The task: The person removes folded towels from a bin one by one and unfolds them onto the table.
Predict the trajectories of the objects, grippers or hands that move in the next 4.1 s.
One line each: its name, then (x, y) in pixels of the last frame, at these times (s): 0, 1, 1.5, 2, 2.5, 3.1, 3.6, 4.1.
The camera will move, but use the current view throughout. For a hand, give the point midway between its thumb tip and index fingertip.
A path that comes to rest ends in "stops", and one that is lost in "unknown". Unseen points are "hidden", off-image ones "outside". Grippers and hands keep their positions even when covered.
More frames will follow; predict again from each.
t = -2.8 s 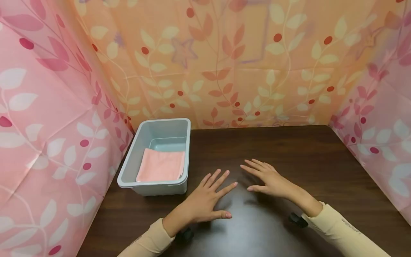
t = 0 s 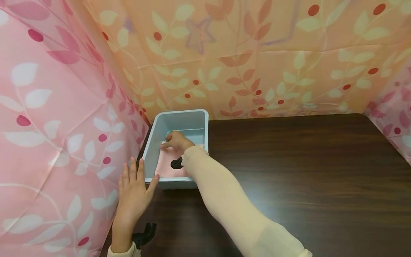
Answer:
pink towel: (175, 161) (173, 159) (171, 154) (173, 140) (194, 126) (269, 143) (271, 172) (258, 183)
right hand: (161, 144) (158, 140) (151, 128) (150, 114) (173, 82) (261, 103) (268, 139) (257, 152)

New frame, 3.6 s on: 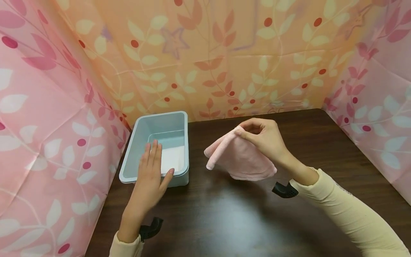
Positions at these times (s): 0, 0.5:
pink towel: (240, 157) (232, 170)
left hand: (165, 158) (182, 159)
right hand: (236, 130) (230, 144)

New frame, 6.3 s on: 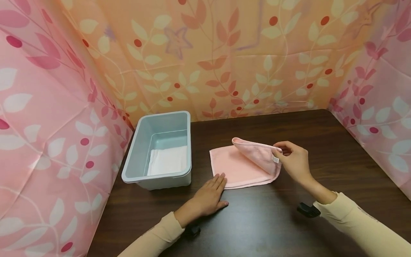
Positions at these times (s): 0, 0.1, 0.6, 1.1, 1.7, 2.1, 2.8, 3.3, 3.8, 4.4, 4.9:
right hand: (274, 148) (278, 150) (296, 156) (299, 168) (299, 175) (297, 173) (220, 169) (207, 185) (208, 186) (212, 175) (216, 154)

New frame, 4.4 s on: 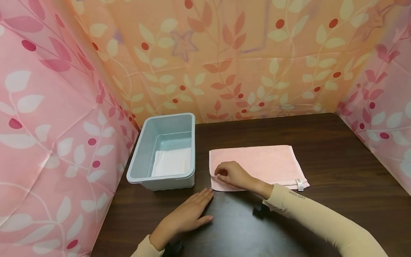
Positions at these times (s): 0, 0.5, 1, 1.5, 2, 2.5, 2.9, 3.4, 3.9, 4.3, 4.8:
left hand: (212, 207) (220, 199) unknown
right hand: (216, 177) (219, 157) (226, 135) (230, 133) (235, 132) (275, 153) (293, 171) (302, 173) (302, 152) (295, 129) (285, 130)

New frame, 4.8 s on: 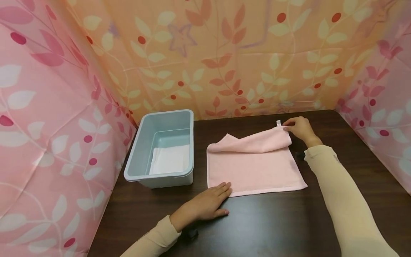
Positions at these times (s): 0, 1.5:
right hand: (285, 127) (228, 132)

